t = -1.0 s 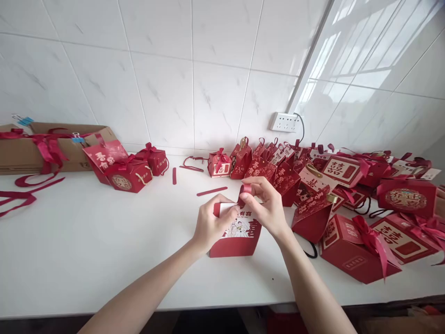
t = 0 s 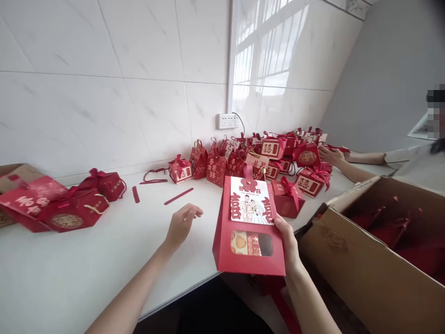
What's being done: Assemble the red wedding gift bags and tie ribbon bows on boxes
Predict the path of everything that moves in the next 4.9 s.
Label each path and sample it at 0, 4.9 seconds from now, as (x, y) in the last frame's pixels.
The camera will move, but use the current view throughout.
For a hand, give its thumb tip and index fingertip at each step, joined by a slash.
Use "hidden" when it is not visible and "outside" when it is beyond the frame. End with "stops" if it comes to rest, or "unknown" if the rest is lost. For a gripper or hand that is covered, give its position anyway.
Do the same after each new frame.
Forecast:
red gift bag with white illustrated card: (250, 225) outside
right hand: (272, 214)/(258, 205) (326, 172)/(330, 171)

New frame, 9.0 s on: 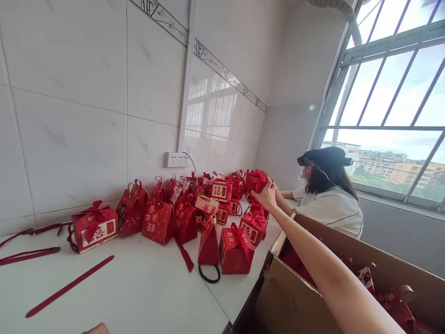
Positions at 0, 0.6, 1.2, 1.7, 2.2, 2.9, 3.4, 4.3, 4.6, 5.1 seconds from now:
red hexagonal gift box with satin bow: (256, 183) (118, 255) (110, 279) (122, 276) (126, 276) (128, 279) (128, 278) (124, 283) (119, 287) (116, 289)
right hand: (251, 191)/(265, 177) (116, 283)/(133, 226) (139, 288)/(132, 242) (150, 282)/(136, 240) (166, 236)/(167, 256) (149, 259)/(159, 273) (146, 265)/(152, 261) (142, 273)/(146, 266) (144, 289)/(154, 287) (139, 283)/(158, 285)

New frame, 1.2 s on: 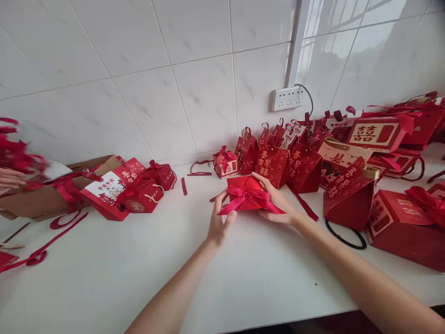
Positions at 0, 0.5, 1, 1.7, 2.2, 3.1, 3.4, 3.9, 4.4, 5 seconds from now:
red hexagonal gift box with satin bow: (245, 195) (253, 196) (257, 198) (259, 200) (259, 199) (256, 201) (254, 203) (252, 203) (253, 203) (255, 199)
left hand: (235, 211)/(232, 191) (245, 189)/(235, 187) (246, 195)/(240, 202) (244, 196)/(240, 206) (244, 198)/(239, 209) (258, 202)/(237, 185) (257, 200)/(236, 188) (258, 201)/(237, 190) (257, 202)/(237, 189) (238, 190)/(236, 199)
right hand: (264, 209)/(255, 174) (272, 209)/(259, 174) (292, 176)/(291, 194) (277, 191)/(285, 206) (275, 195)/(276, 194) (271, 200)/(269, 196) (275, 212)/(280, 214) (270, 206)/(286, 215) (273, 198)/(281, 205) (271, 189)/(276, 196)

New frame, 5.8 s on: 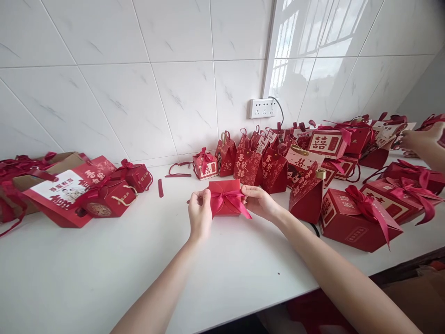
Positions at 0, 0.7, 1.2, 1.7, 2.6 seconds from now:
red hexagonal gift box with satin bow: (225, 199) (230, 196) (255, 166) (250, 171) (424, 224)
left hand: (207, 188)/(208, 196) (211, 192)/(212, 185) (226, 211)/(228, 197) (230, 214)/(230, 190) (236, 216)/(241, 214)
right hand: (240, 190)/(245, 196) (234, 213)/(237, 173) (247, 184)/(280, 153) (259, 176)/(259, 162) (404, 255)/outside

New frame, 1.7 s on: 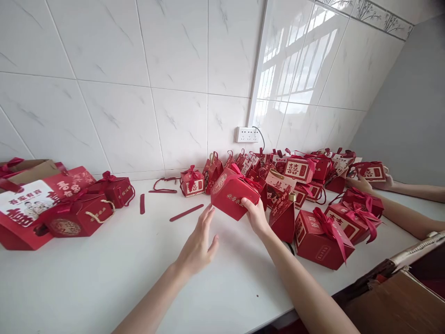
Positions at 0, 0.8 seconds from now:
red hexagonal gift box with satin bow: (234, 192) (363, 243)
left hand: (214, 234)/(215, 209) (220, 236)/(225, 234)
right hand: (242, 197)/(243, 184) (353, 270)/(427, 226)

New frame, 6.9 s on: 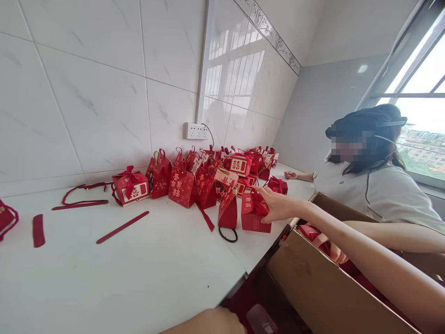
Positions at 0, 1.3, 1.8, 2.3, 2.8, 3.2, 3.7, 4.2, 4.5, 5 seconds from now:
red tapered gift box with gold lettering and bow: (256, 212) (130, 230) (144, 230) (146, 230) (144, 229) (144, 228) (144, 229) (145, 234) (147, 232) (149, 230)
right hand: (263, 222)/(251, 187) (147, 221)/(154, 226) (155, 219)/(159, 212) (161, 211)/(168, 222) (163, 211)/(167, 219) (159, 213)/(157, 222) (160, 213)/(160, 221) (159, 215)/(158, 222) (161, 214)/(161, 220) (165, 213)/(162, 218)

